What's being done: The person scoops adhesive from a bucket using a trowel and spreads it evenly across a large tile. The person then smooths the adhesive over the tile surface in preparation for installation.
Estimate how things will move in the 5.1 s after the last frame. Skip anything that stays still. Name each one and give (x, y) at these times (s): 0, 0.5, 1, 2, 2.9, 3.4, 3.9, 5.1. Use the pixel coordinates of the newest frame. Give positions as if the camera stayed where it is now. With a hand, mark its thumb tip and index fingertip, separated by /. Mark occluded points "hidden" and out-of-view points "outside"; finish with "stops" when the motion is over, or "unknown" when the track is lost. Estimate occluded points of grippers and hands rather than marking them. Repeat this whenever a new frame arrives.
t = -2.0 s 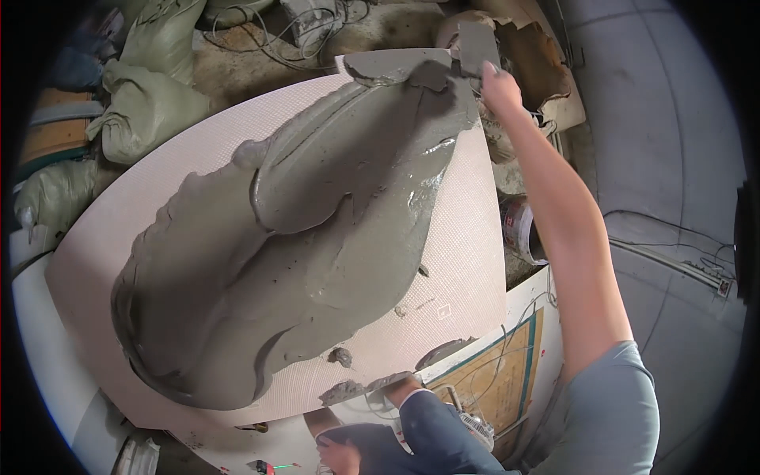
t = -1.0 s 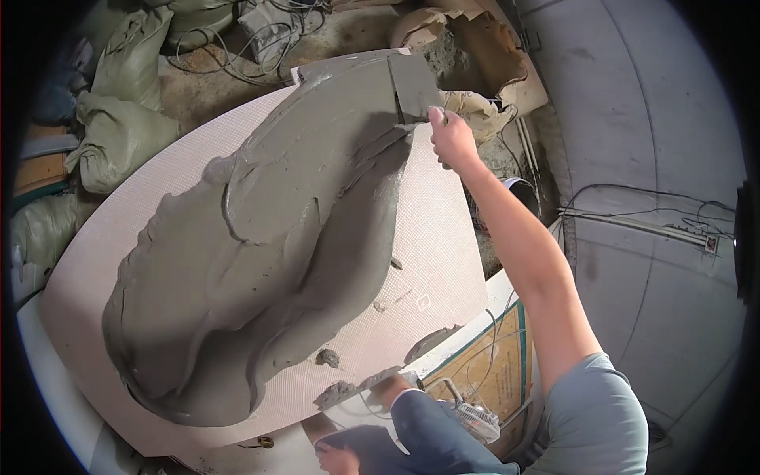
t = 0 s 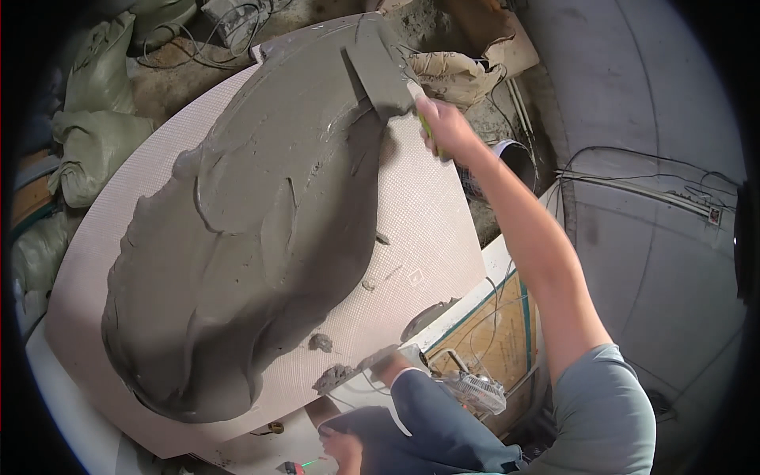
flat metal trowel with yellow-green handle: (389, 83) (352, 222) (325, 275) (407, 237) (417, 213) (338, 256) (359, 237) (457, 300)
left hand: (350, 432)/(319, 430) (333, 434)/(301, 430) (320, 436)/(290, 430) (306, 435)/(275, 426) stops
right hand: (417, 102)/(416, 123) (364, 242)/(386, 236) (348, 311)/(352, 321) (403, 258)/(388, 268) (393, 223)/(384, 232) (340, 303)/(359, 301) (345, 267)/(339, 278) (446, 322)/(441, 330)

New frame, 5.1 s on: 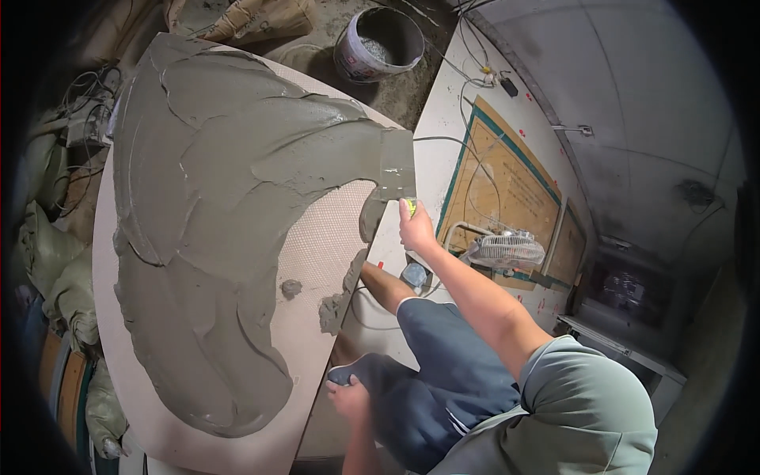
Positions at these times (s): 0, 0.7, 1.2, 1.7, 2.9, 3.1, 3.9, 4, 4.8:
flat metal trowel with yellow-green handle: (398, 173) (398, 177) (384, 207) (427, 159) (289, 132) (228, 198) (266, 104) (278, 96) (347, 161)
right hand: (398, 200)/(405, 210) (421, 205)/(421, 214) (413, 232)/(425, 225) (441, 191)/(445, 196) (309, 154)/(310, 172) (253, 222)/(263, 226) (288, 126)/(306, 118) (302, 113)/(321, 107) (378, 187)/(386, 191)

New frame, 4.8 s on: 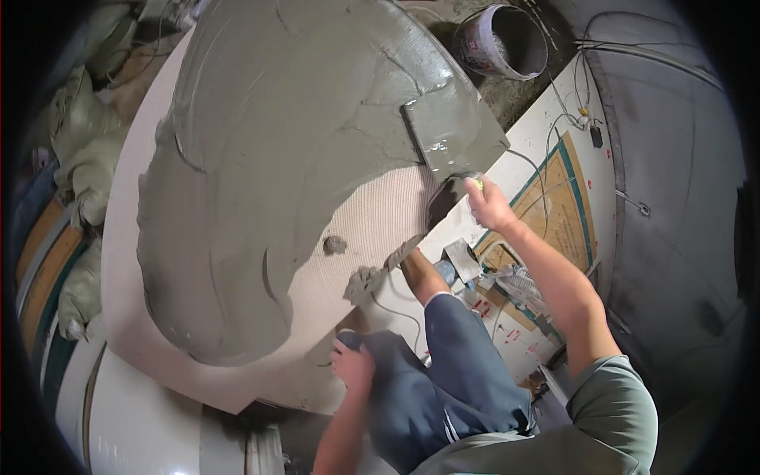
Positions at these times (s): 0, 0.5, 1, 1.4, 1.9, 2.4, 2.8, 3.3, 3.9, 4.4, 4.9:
flat metal trowel with yellow-green handle: (444, 142) (289, 287) (368, 224) (331, 280) (391, 271) (449, 260) (442, 209) (470, 222) (319, 295) (392, 184) (239, 277)
left hand: (363, 348)/(333, 342) (360, 353)/(330, 348) (348, 362)/(322, 357) (354, 361)/(327, 356) (348, 363)/(321, 355) (344, 361)/(317, 352) (341, 361)/(314, 352) (340, 361)/(313, 352) (347, 359)/(319, 351) (359, 360)/(332, 354) (356, 358)/(331, 351)
right hand: (465, 182)/(468, 188) (314, 321)/(334, 307) (383, 266)/(402, 261) (350, 320)/(363, 311) (396, 311)/(410, 307) (440, 298)/(454, 297) (445, 246)/(438, 255) (472, 258)/(464, 264) (357, 322)/(368, 308) (392, 223)/(393, 239) (262, 287)/(280, 260)

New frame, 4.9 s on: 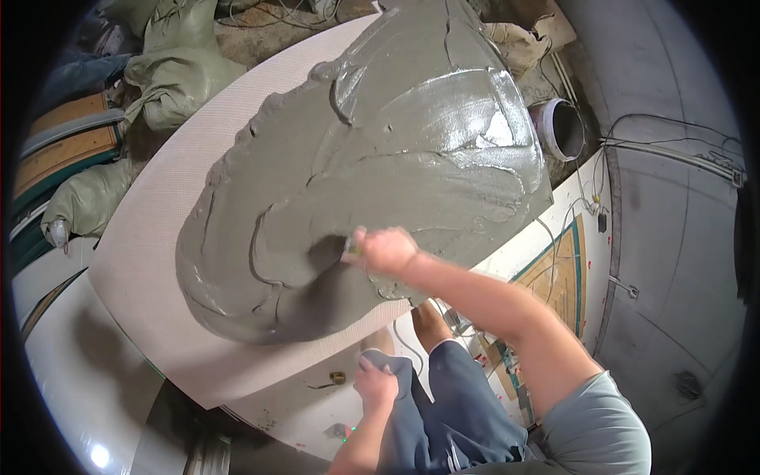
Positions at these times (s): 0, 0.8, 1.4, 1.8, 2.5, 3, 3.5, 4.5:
flat metal trowel with yellow-green handle: (321, 237) (280, 158) (406, 50) (328, 32) (318, 37) (307, 110) (325, 221) (303, 331)
left hand: (387, 368)/(360, 357) (380, 366)/(352, 356) (392, 361)/(363, 354) (401, 358)/(371, 351) (407, 355)/(379, 352) (405, 359)/(377, 358) (374, 381)/(345, 386) (330, 399)/(306, 397)
right hand: (348, 253)/(370, 237) (300, 175)/(326, 166) (409, 67)/(412, 89) (334, 40)/(339, 60) (343, 41)/(360, 42) (331, 131)/(352, 147) (347, 227)/(368, 212) (325, 363)/(340, 354)

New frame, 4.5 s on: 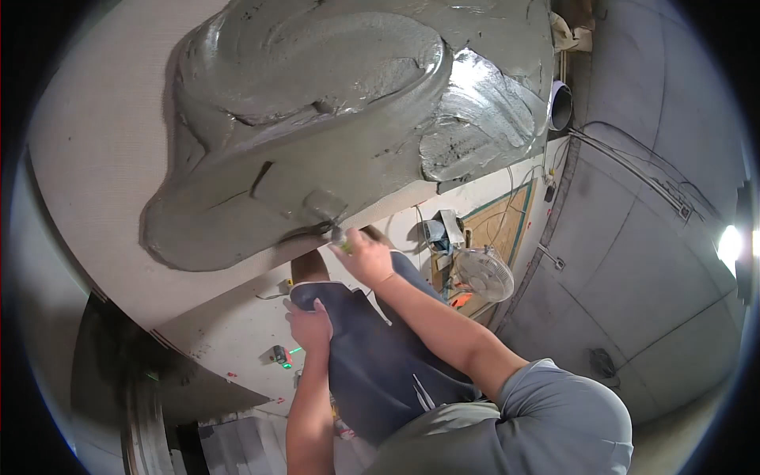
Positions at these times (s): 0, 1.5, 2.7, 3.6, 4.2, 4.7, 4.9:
flat metal trowel with yellow-green handle: (306, 207) (154, 282) (393, 125) (164, 218) (429, 3) outside outside
left hand: (316, 303)/(282, 302) (269, 326)/(241, 326) (279, 320)/(254, 317) (269, 319)/(241, 316) (281, 315)/(251, 313) stops
right hand: (330, 248)/(349, 238) (175, 322)/(192, 313) (394, 164)/(387, 182) (197, 238)/(211, 212) (420, 33)/(436, 46) outside/(362, 14) (239, 14)/(258, 42)

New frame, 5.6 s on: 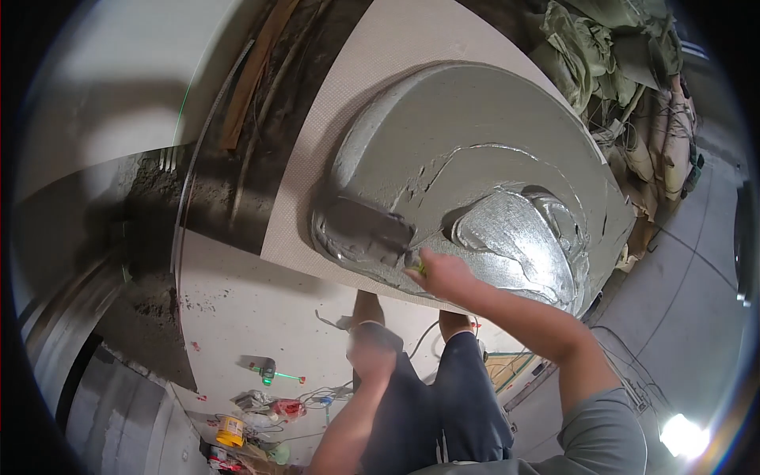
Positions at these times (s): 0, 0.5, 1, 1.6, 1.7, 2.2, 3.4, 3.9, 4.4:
flat metal trowel with yellow-green handle: (378, 237) (443, 57) (545, 123) (572, 148) (568, 135) (626, 191) (615, 208) (633, 225) (633, 190)
left hand: (385, 339)/(357, 323) (378, 343)/(353, 327) (378, 344)/(354, 328) (384, 347)/(360, 333) (387, 348)/(363, 333) (389, 351)/(365, 337) (368, 350)/(343, 342) (368, 341)/(343, 334) (364, 330)/(341, 323)
right hand: (407, 267)/(427, 256) (456, 97)/(478, 105) (544, 148)/(545, 165) (582, 176)/(574, 181) (580, 161)/(577, 164) (622, 200)/(618, 207) (611, 227)/(606, 229) (631, 236)/(628, 238) (637, 205)/(631, 205)

